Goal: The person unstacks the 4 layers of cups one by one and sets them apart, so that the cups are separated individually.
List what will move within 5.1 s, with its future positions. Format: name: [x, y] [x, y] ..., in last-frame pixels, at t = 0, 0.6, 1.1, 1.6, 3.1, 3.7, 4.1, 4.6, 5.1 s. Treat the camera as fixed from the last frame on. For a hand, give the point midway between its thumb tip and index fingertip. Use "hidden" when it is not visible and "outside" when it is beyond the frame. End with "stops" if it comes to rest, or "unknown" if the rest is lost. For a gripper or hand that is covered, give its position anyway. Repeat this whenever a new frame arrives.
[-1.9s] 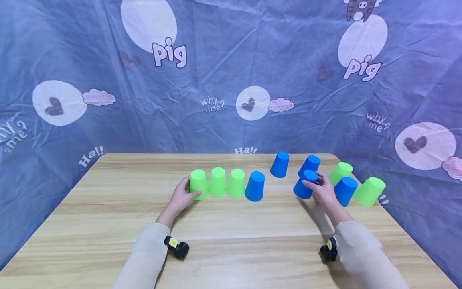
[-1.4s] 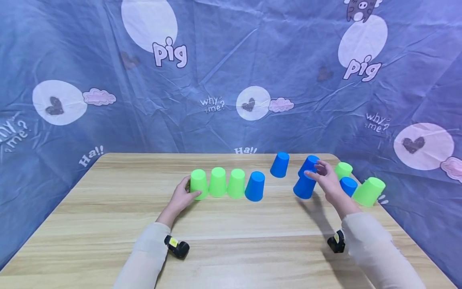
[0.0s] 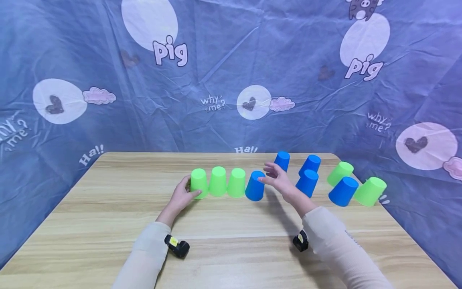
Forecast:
blue plastic cup: [256, 185] [256, 185] [256, 185] [255, 186] [276, 192] [291, 198] [304, 202] [327, 207] [349, 206]
right hand: [268, 171] [261, 179] [262, 180] [262, 180] [284, 185] [300, 192] [315, 196] [339, 202] [363, 202]

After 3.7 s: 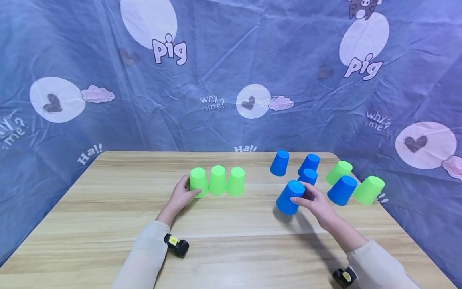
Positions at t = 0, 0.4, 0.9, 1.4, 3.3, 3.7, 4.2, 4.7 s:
blue plastic cup: [290, 197] [303, 201] [326, 206] [349, 205] [380, 214] stops
right hand: [300, 191] [314, 195] [339, 201] [362, 201] [395, 206] [397, 203] [398, 192] [396, 175]

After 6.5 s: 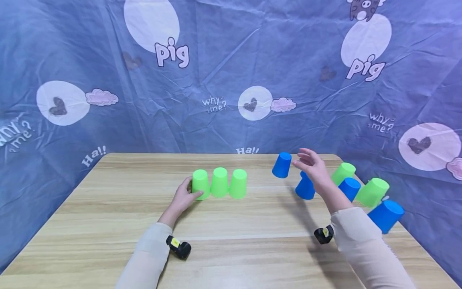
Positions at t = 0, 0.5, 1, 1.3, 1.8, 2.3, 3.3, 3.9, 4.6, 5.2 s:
green plastic cup: [238, 184] [238, 184] [238, 184] [238, 184] [238, 184] [239, 184] [245, 182] [254, 182] [274, 184] [293, 188]
right hand: [304, 155] [284, 164] [264, 171] [256, 174] [247, 178] [244, 178] [252, 175] [262, 176] [283, 177] [304, 181]

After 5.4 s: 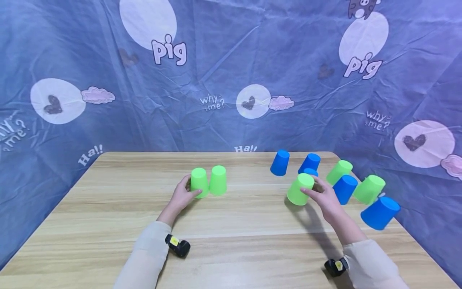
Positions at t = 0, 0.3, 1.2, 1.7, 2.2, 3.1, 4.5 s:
green plastic cup: [300, 189] [309, 192] [332, 203] [336, 206] stops
right hand: [310, 181] [319, 185] [341, 196] [346, 199] [350, 200] [354, 185] [301, 164]

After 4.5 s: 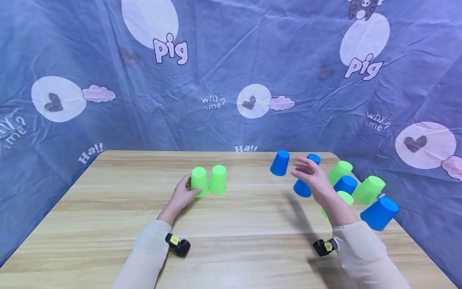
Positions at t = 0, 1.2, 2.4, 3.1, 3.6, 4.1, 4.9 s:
green plastic cup: [218, 180] [218, 180] [218, 180] [218, 181] [218, 182] [227, 177] [255, 175]
right hand: [301, 164] [244, 170] [224, 171] [221, 176] [222, 177] [232, 172] [262, 170]

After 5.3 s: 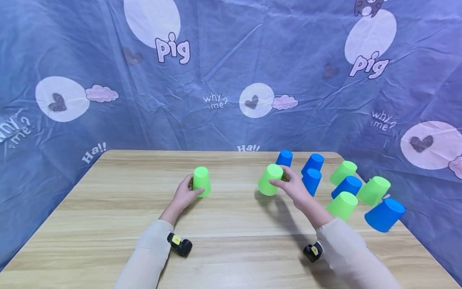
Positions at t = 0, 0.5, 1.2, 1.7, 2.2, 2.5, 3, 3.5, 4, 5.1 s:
green plastic cup: [271, 180] [288, 188] [294, 200] stops
green plastic cup: [202, 181] [202, 181] [202, 181] [202, 181] [202, 182] [202, 180] [209, 172] [229, 162] [251, 161] [271, 176]
right hand: [279, 175] [297, 182] [303, 194] [304, 197] [305, 198] unknown

